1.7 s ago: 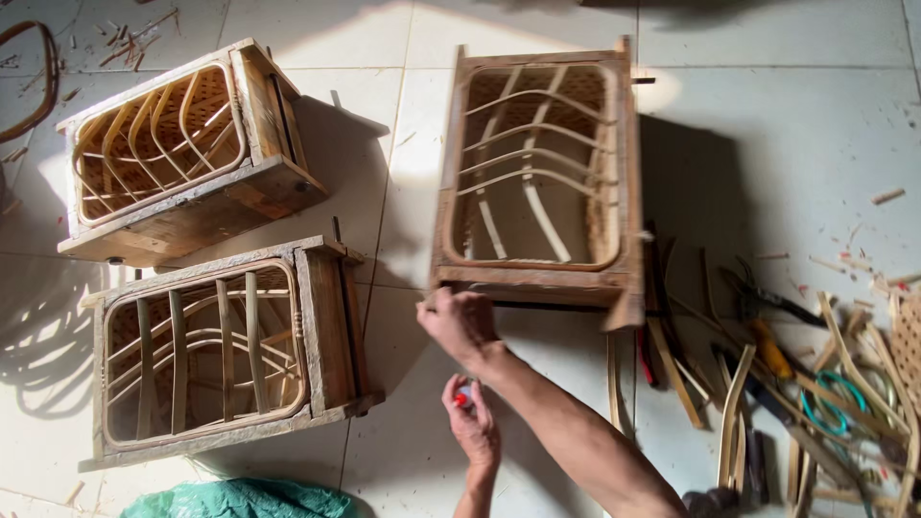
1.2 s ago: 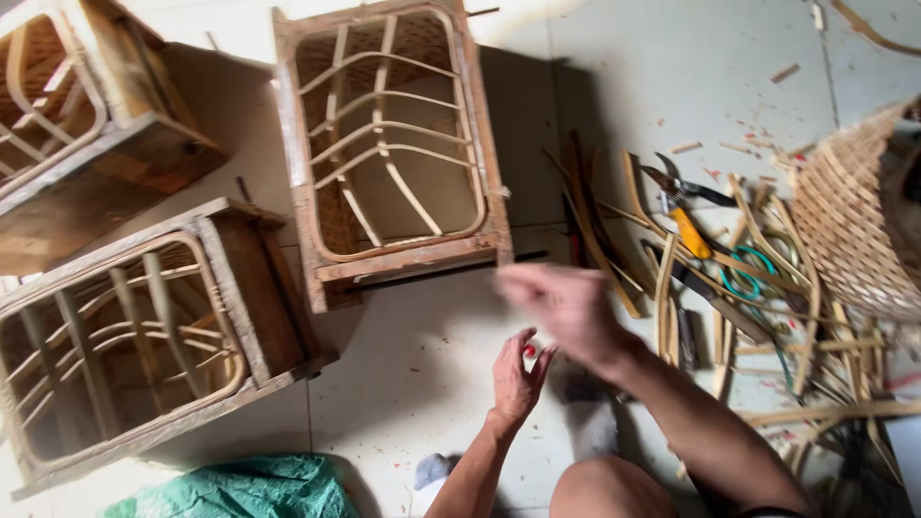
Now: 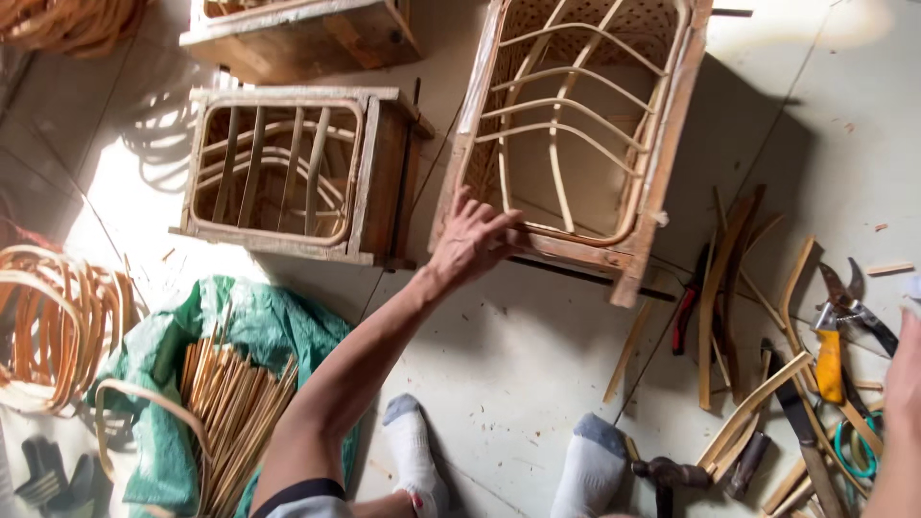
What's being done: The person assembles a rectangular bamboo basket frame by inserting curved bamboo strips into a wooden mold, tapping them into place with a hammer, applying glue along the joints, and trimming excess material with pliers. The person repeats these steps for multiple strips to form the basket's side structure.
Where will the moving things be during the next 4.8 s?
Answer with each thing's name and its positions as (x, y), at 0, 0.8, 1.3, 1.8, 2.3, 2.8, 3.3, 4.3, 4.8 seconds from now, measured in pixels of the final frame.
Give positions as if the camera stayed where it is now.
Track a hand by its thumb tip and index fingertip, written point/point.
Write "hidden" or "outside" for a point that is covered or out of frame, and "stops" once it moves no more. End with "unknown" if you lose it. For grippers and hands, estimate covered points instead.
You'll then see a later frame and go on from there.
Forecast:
wooden mold with woven basket and thin bamboo braces: (573, 129) (506, 203) (508, 204) (538, 201) (543, 198) (532, 186) (533, 189) (507, 198) (511, 196)
small glue bottle with red cap: (912, 289) (912, 235) stops
dark-handled hammer: (666, 482) (628, 442) (711, 402) (525, 333) (448, 322) (434, 257) (432, 180) (543, 12) (632, 31)
left hand: (521, 244)/(526, 208) (446, 343)/(476, 318) (443, 318)/(416, 274) (451, 308)/(440, 264) (415, 287)/(443, 272) (393, 281)/(441, 273) (434, 295)/(436, 263) (471, 346)/(467, 311) (471, 342)/(468, 306)
right hand: (877, 310)/(906, 304) outside (680, 444)/(684, 439) (557, 374)/(545, 328) (488, 347)/(471, 306) (465, 283)/(449, 245) (460, 210)/(448, 183) (561, 46)/(559, 66) (639, 68)/(638, 75)

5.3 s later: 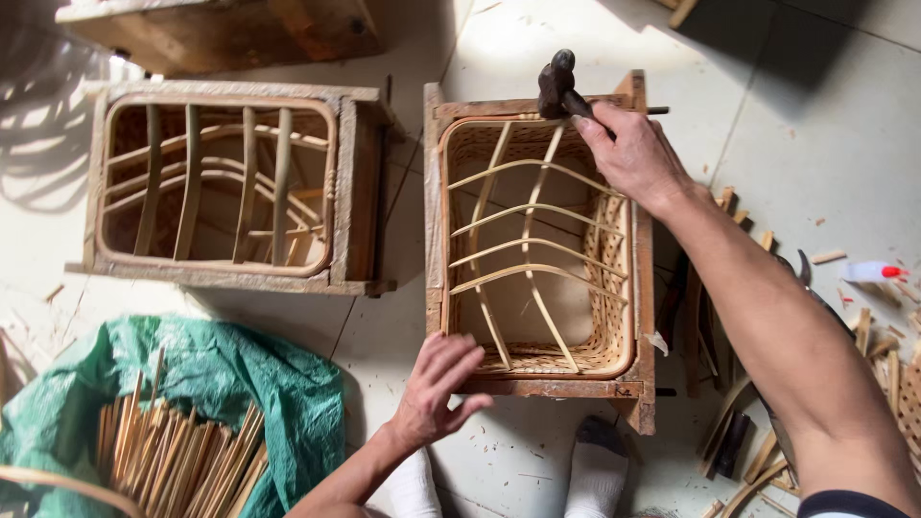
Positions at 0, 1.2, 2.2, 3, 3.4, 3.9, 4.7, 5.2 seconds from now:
wooden mold with woven basket and thin bamboo braces: (538, 248) (550, 255) (555, 242) (554, 246) (568, 235) (565, 245) (547, 234) (550, 231)
dark-handled hammer: (564, 92) (486, 109) (701, 331) (577, 390) (480, 389) (470, 373) (614, 381) (678, 323)
left hand: (493, 402)/(482, 351) (453, 331)/(441, 298) (484, 393)/(512, 368) (448, 362)/(430, 323) (428, 351)/(435, 319) (425, 355)/(437, 326) (484, 380)/(508, 354) (484, 380)/(513, 353)
right hand: (585, 120)/(587, 137) (514, 137)/(515, 155) (700, 371)/(697, 369) (615, 431)/(606, 387) (516, 411)/(499, 366) (510, 398)/(490, 354) (647, 421)/(646, 386) (693, 359)/(694, 328)

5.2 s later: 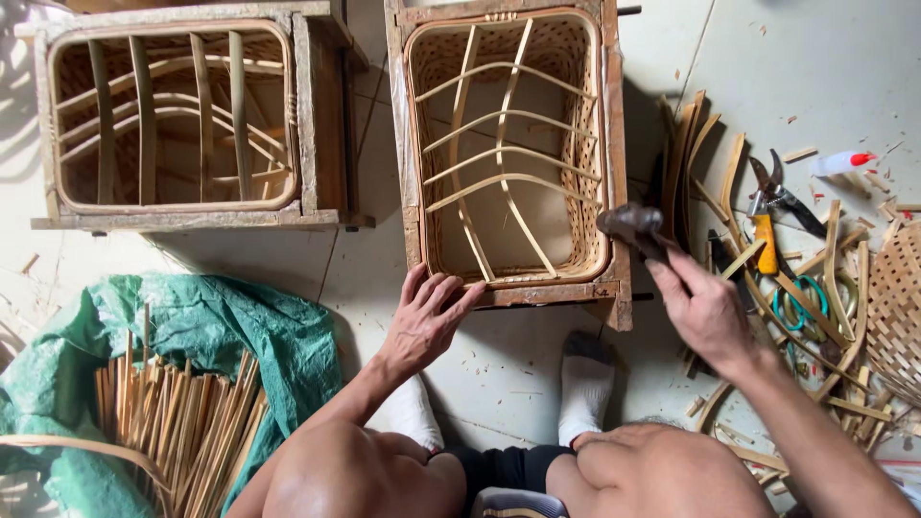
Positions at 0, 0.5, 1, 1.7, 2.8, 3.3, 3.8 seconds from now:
dark-handled hammer: (638, 232) (623, 70) (670, 324) (651, 359) stops
red-handled pliers: (650, 217) (650, 217) (650, 217) (650, 217) (668, 197) (601, 205) (457, 197)
left hand: (457, 313)/(480, 281) (418, 247)/(400, 221) (414, 248)/(406, 221) (412, 256)/(397, 225) (425, 255)/(412, 227) (420, 222)/(411, 199) (423, 223)/(404, 199)
right hand: (656, 268)/(655, 237) (639, 105)/(631, 106) (672, 359)/(683, 345) (670, 316)/(670, 300) (675, 216)/(693, 204) (623, 246)/(607, 217) (498, 218)/(494, 207)

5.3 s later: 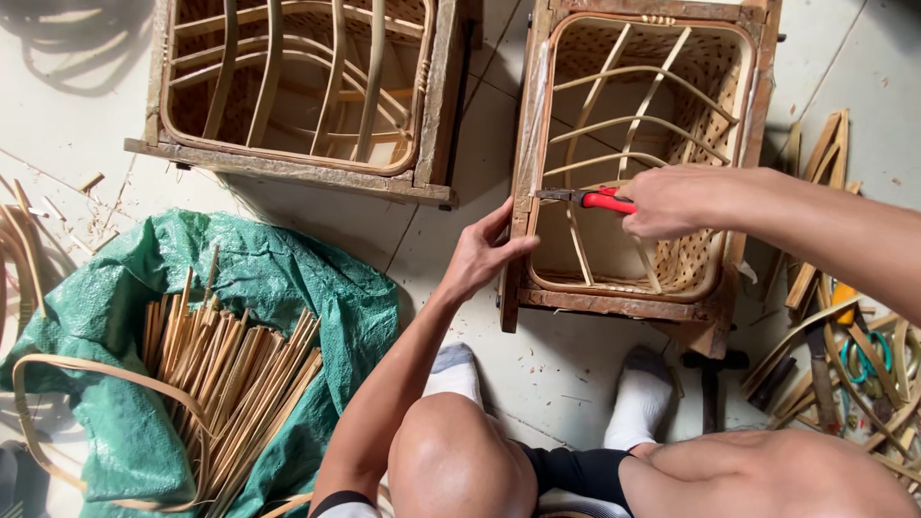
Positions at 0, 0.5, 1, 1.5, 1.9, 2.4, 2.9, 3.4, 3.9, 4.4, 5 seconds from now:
wooden mold with woven basket and thin bamboo braces: (642, 161) (641, 174) (651, 165) (637, 159) (627, 165) (622, 163) (618, 164) (637, 185) (679, 191) (674, 241) (658, 246)
red-handled pliers: (593, 199) (584, 257) (582, 258) (617, 169) (584, 111) (771, 187) (765, 280) (761, 330) (868, 255) (690, 232) (574, 264)
left hand: (532, 243)/(510, 198) (529, 264)/(510, 226) (535, 265)/(516, 227) (512, 205)/(500, 183) (536, 138)/(523, 111) (540, 204)/(530, 170) (548, 304)/(578, 275) (561, 127)/(580, 106) (565, 107)/(534, 100) (515, 255)/(491, 253) (517, 270)/(497, 233)
right hand: (637, 224)/(634, 215) (622, 285)/(631, 288) (621, 288)/(626, 288) (653, 215)/(632, 211) (613, 143)/(637, 150) (748, 231)/(742, 207) (742, 313)/(738, 317) (719, 352)/(750, 349) (829, 285)/(864, 292) (703, 280)/(689, 259) (594, 296)/(599, 295)

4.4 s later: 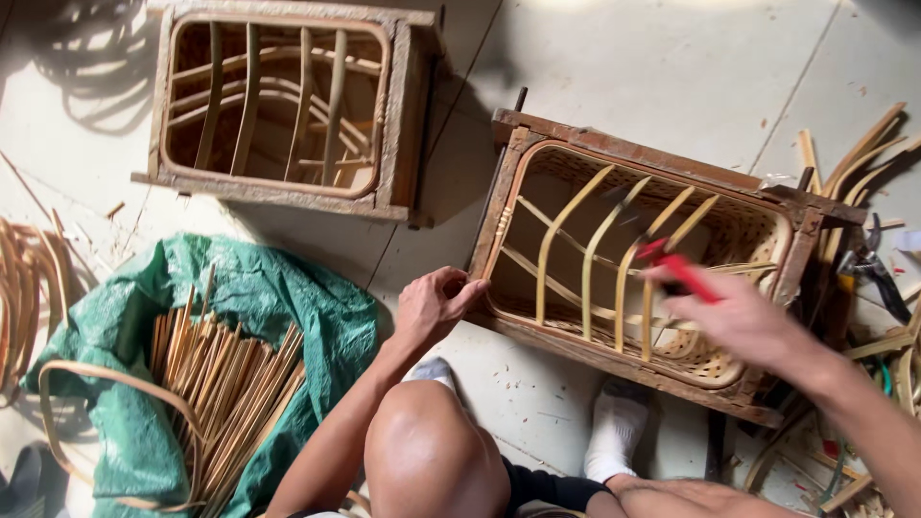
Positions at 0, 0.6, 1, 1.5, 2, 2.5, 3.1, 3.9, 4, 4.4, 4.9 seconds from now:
wooden mold with woven basket and thin bamboo braces: (640, 266) (626, 271) (624, 266) (618, 258) (597, 283) (582, 304) stops
red-handled pliers: (659, 256) (541, 291) (534, 292) (593, 314) (642, 270) (569, 272) (572, 268) (675, 262) (676, 260) (701, 264) (697, 261)
left hand: (484, 284)/(465, 281) (489, 297)/(473, 260) (491, 296)/(475, 260) (481, 277)/(467, 244) (515, 180)/(521, 159) (503, 222)/(501, 202) (504, 215)/(508, 201) (516, 228)/(510, 200) (516, 230)/(509, 199) (515, 232)/(512, 195) (510, 238)/(521, 185)
right hand: (672, 305)/(660, 283) (561, 323)/(571, 321) (559, 324)/(573, 331) (604, 353)/(585, 336) (645, 305)/(617, 291) (569, 303)/(555, 299) (567, 301)/(574, 319) (676, 297)/(659, 298) (671, 292)/(668, 304) (696, 308)/(668, 295) (694, 291)/(681, 295)

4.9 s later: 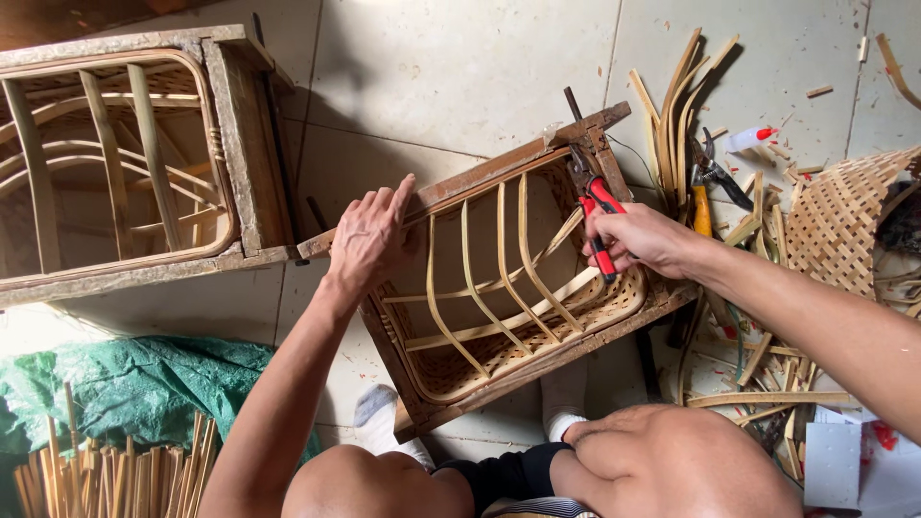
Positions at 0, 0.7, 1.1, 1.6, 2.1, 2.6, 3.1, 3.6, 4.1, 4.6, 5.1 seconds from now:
wooden mold with woven basket and thin bamboo braces: (497, 273) (498, 265) (498, 268) (498, 266) (508, 264) (512, 263) (516, 264) (534, 244) (506, 246) stops
dark-handled hammer: (648, 363) (648, 363) (648, 363) (664, 348) (662, 352) (716, 283) (454, 193) (376, 290) (553, 303) (599, 346) (675, 293)
red-handled pliers: (594, 199) (704, 244) (696, 345) (685, 358) stops
left hand: (414, 226)/(406, 169) (353, 260)/(334, 237) (375, 316)/(353, 288) (367, 306)/(354, 286) (366, 282)/(359, 270) (369, 284)/(361, 268) (371, 280)/(361, 265) (372, 337)/(390, 321) (431, 393)/(445, 361) (477, 452)/(510, 412) (471, 425)/(507, 390)
right hand: (599, 228)/(591, 234) (696, 275)/(680, 287) (688, 358)/(702, 375) (611, 480)/(617, 463) (610, 508)/(606, 485) (708, 323)/(694, 323) (488, 226)/(474, 196) (415, 306)/(387, 266) (603, 331)/(592, 306) (633, 378)/(627, 344) (685, 329)/(686, 303)

